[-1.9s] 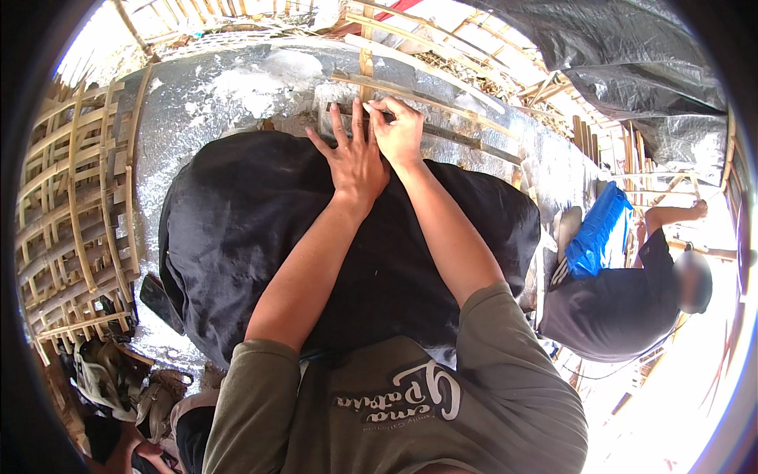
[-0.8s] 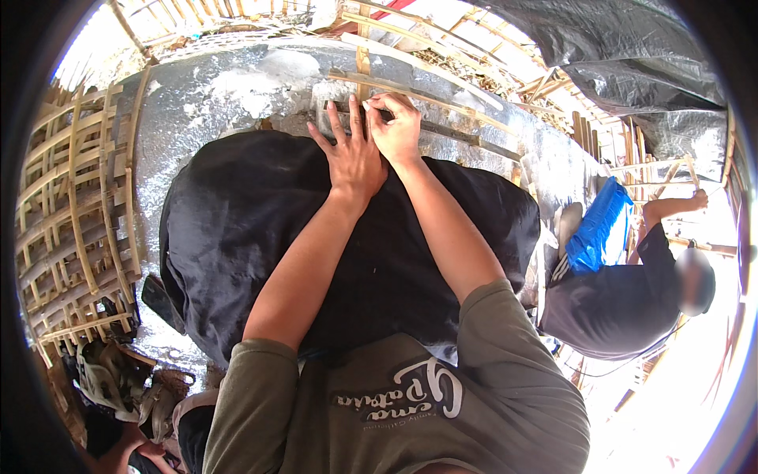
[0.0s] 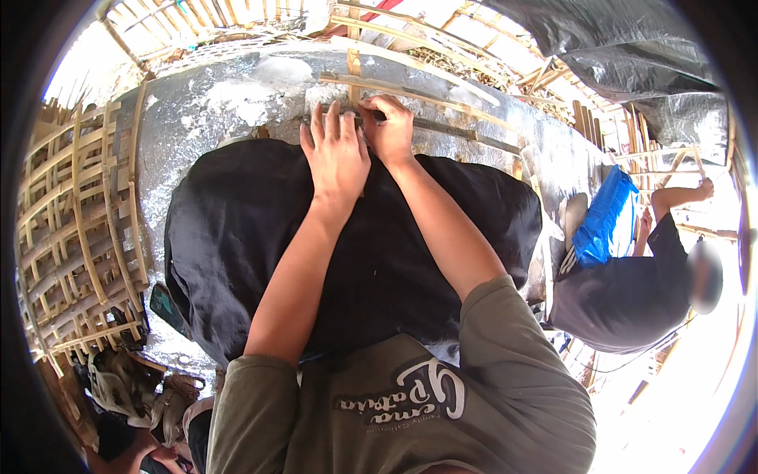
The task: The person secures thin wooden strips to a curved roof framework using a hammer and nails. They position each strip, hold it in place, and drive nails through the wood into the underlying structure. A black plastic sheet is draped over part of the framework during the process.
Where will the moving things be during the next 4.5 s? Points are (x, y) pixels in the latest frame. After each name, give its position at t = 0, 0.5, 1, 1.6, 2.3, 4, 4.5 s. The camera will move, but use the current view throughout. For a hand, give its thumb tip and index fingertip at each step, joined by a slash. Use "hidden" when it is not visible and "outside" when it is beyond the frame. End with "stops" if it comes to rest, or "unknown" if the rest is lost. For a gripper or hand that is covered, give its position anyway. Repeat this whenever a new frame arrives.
small metal nail: (359, 104) (357, 106) (356, 107) (355, 110) (357, 110) (334, 107) (340, 105)
left hand: (355, 133)/(350, 115) (350, 116)/(350, 104) (350, 115)/(354, 108) (348, 115)/(354, 108) (353, 112)/(354, 108) (333, 108)/(331, 108) (339, 106)/(335, 105)
right hand: (362, 108)/(364, 107) (362, 107)/(365, 107) (362, 107)/(367, 108) (360, 116)/(364, 110) (362, 127)/(366, 98) (487, 263)/(496, 254) (471, 266)/(482, 254)

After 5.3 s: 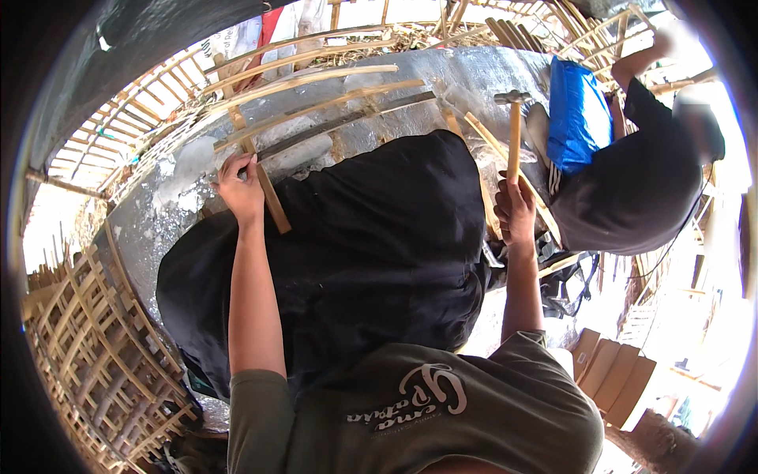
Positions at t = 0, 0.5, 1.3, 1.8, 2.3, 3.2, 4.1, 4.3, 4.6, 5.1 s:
hammer with wooden handle: (514, 145) (538, 110) (274, 139) (275, 142) (278, 145) (279, 154) (282, 144) (280, 157) (280, 147) (282, 149)
small metal nail: (255, 156) (260, 154) (262, 153) (262, 152) (263, 151) stops
right hand: (512, 176)/(500, 175) (538, 134)/(517, 105) (293, 153)/(299, 141) (292, 159)/(299, 151) (294, 165)/(301, 159) (294, 171)/(301, 160) (295, 172)/(301, 160) (296, 180)/(301, 169) stops

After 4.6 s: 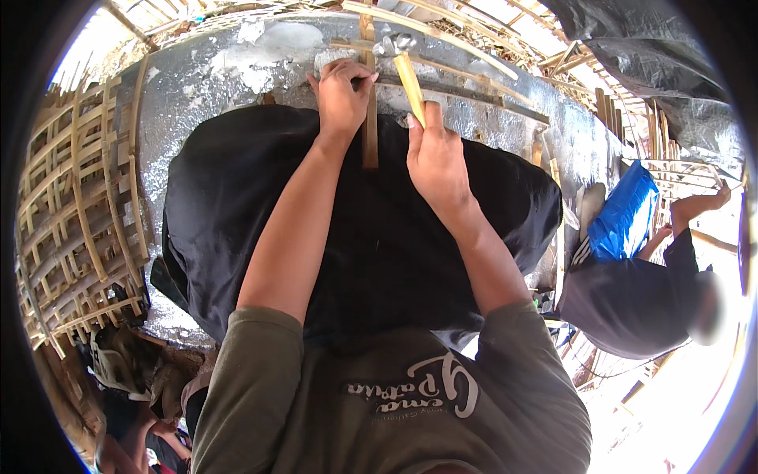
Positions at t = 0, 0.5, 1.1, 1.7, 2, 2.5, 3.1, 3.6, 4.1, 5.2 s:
hammer with wooden handle: (411, 87) (411, 89) (397, 98) (428, 62) (394, 60) (394, 59) (389, 58) (386, 60) (387, 61) (391, 65)
left hand: (371, 81)/(368, 79) (371, 79)/(369, 77) (372, 80)/(367, 77) (374, 79)/(369, 76) (375, 82)/(367, 76) (375, 98)/(327, 60) (367, 132)/(315, 97) (372, 130)/(353, 79) (403, 117)/(385, 76) (397, 118)/(382, 80)
right hand: (406, 123)/(418, 118) (406, 122)/(418, 119) (404, 125)/(417, 123) (404, 78)/(421, 65) (393, 92)/(402, 65) stops

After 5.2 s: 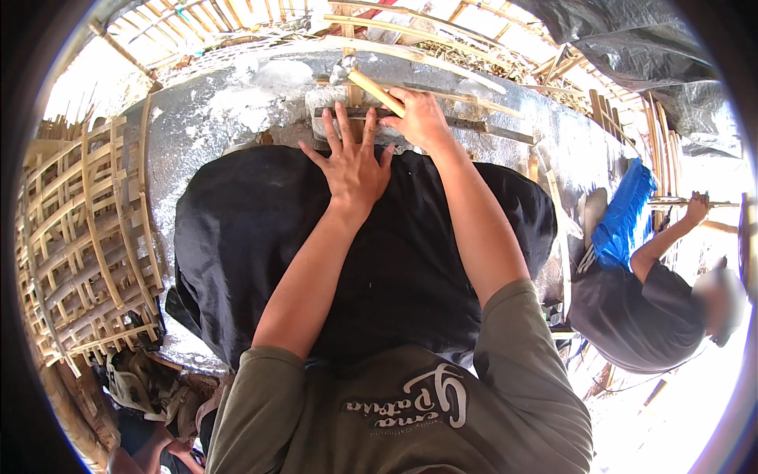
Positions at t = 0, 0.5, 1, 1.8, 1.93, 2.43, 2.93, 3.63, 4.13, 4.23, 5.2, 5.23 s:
hammer with wooden handle: (380, 94) (381, 99) (379, 100) (417, 91) (413, 90) (407, 96) (398, 102) (401, 98) (399, 112) (406, 101) (382, 87) (382, 87)
right hand: (379, 123)/(386, 94) (381, 121)/(386, 99) (379, 117)/(387, 101) (428, 106)/(423, 85) (425, 107)/(418, 84) (421, 111)/(413, 88) (410, 113)/(404, 96) (411, 110)/(408, 94) (411, 120)/(407, 102) (414, 116)/(409, 97) (399, 101)/(395, 88) (397, 101)/(393, 89)

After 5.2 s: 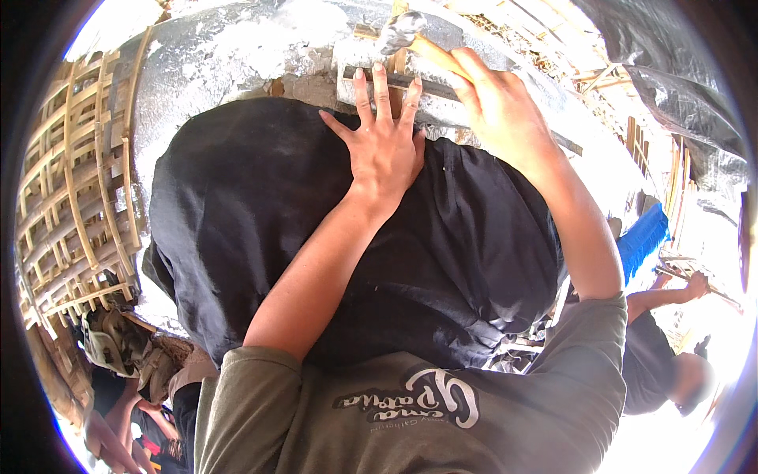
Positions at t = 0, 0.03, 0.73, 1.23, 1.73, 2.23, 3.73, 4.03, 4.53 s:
hammer with wooden handle: (441, 58) (441, 58) (438, 61) (450, 70) (457, 70) (466, 81) (426, 56) (418, 43) (460, 76)
right hand: (458, 80)/(456, 64) (456, 80)/(453, 64) (460, 85)/(452, 62) (463, 94)/(461, 76) (465, 89)/(463, 70) (473, 97)/(470, 76) (449, 69)/(428, 41) (442, 61)/(429, 40) (463, 94)/(463, 78)

